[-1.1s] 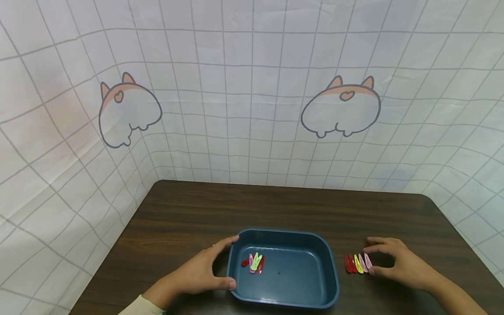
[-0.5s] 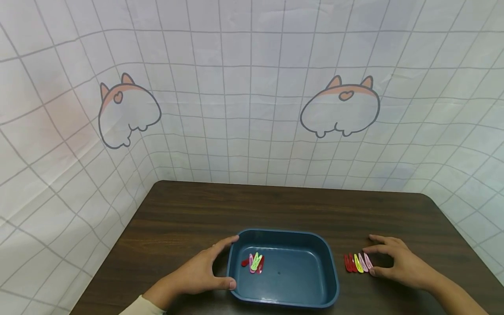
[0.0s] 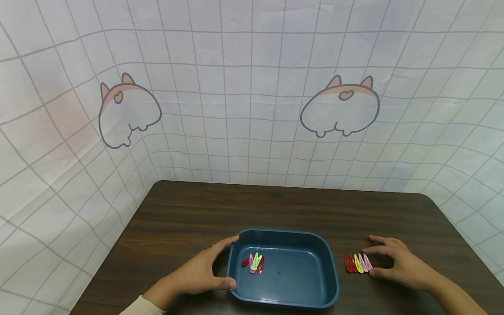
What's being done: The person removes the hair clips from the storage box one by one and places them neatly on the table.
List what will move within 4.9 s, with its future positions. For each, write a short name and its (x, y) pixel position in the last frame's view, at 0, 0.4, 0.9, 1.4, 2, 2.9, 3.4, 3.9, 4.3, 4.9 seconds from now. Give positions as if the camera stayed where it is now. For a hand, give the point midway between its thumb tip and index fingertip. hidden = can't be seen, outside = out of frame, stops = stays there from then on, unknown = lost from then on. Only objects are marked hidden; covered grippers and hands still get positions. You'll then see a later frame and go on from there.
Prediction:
right hand: (360, 257) (360, 258) (351, 242) (334, 237) (316, 241) (291, 246) (276, 252) (267, 255) (263, 257) (260, 262)

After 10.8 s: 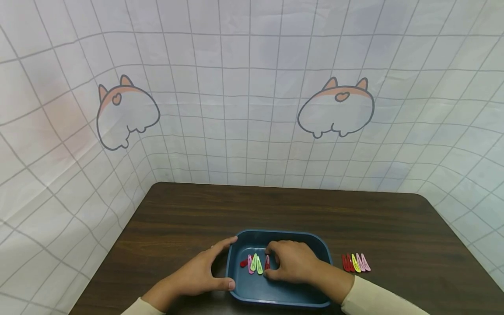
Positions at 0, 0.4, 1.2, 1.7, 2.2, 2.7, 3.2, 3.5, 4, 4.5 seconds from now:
red hair clip: (267, 262) (272, 258) (295, 250) (310, 246) (322, 247) (338, 244) (351, 246) (357, 248) (365, 251) (370, 256)
right hand: (264, 260) (269, 256) (291, 246) (304, 244) (317, 242) (331, 240) (343, 242) (349, 244) (357, 248) (361, 252)

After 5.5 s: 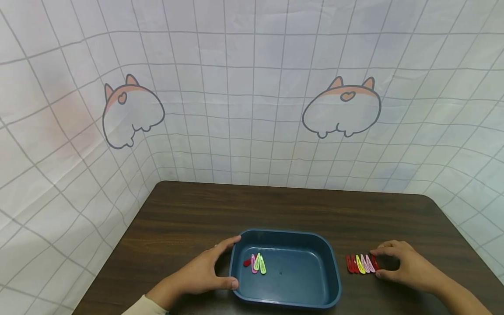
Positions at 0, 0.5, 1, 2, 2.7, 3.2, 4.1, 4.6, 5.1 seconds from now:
right hand: (367, 260) (362, 251) (346, 240) (305, 242) (289, 249) (279, 251) (265, 255) (262, 257) (261, 260)

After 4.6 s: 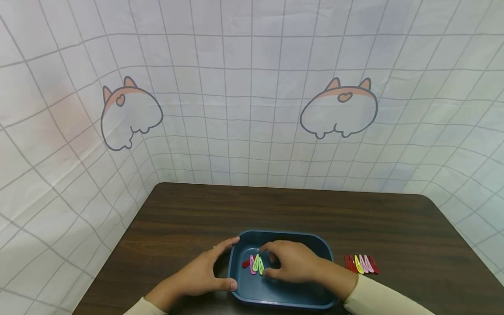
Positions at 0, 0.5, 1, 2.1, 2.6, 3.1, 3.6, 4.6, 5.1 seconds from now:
light green hair clip: (261, 265) (261, 265) (261, 266) (267, 262) (280, 255) (291, 251) (302, 248) (329, 249) (341, 250)
right hand: (260, 258) (259, 261) (257, 261) (265, 258) (277, 252) (288, 247) (298, 245) (325, 245) (336, 246)

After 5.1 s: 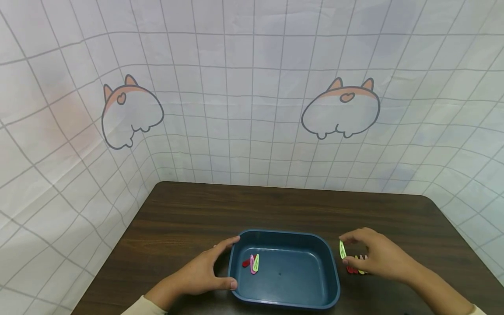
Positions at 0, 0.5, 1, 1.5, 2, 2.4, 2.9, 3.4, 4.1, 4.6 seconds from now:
light green hair clip: (343, 250) (344, 258) (343, 262) (344, 263) (344, 266) (344, 266) (344, 266) hidden hidden hidden
right hand: (337, 247) (338, 253) (337, 258) (338, 260) (338, 258) (334, 249) (324, 243) (310, 244) (292, 248) (279, 251)

